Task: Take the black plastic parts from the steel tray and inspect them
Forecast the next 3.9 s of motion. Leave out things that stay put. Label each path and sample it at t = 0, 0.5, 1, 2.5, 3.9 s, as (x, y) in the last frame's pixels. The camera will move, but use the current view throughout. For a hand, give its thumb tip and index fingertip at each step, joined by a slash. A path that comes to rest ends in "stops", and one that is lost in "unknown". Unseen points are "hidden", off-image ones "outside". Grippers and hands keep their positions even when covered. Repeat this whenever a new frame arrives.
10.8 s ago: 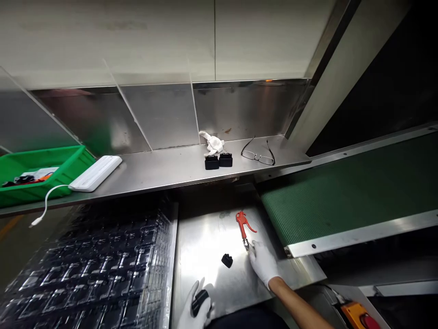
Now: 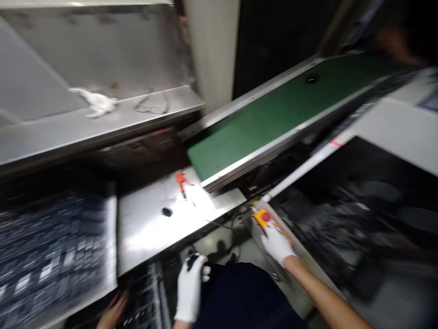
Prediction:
glossy black plastic housing: (193, 246) (172, 258) (117, 253) (75, 237) (69, 217)
right hand: (266, 238)/(265, 226) (259, 239)/(263, 236) (216, 240)/(219, 237) (187, 216)/(189, 217) (190, 205)/(195, 205)

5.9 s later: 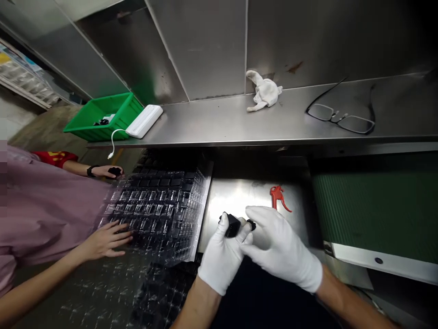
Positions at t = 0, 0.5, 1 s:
right hand: (247, 240)/(247, 224) (244, 252)/(241, 243) (249, 258)/(251, 250)

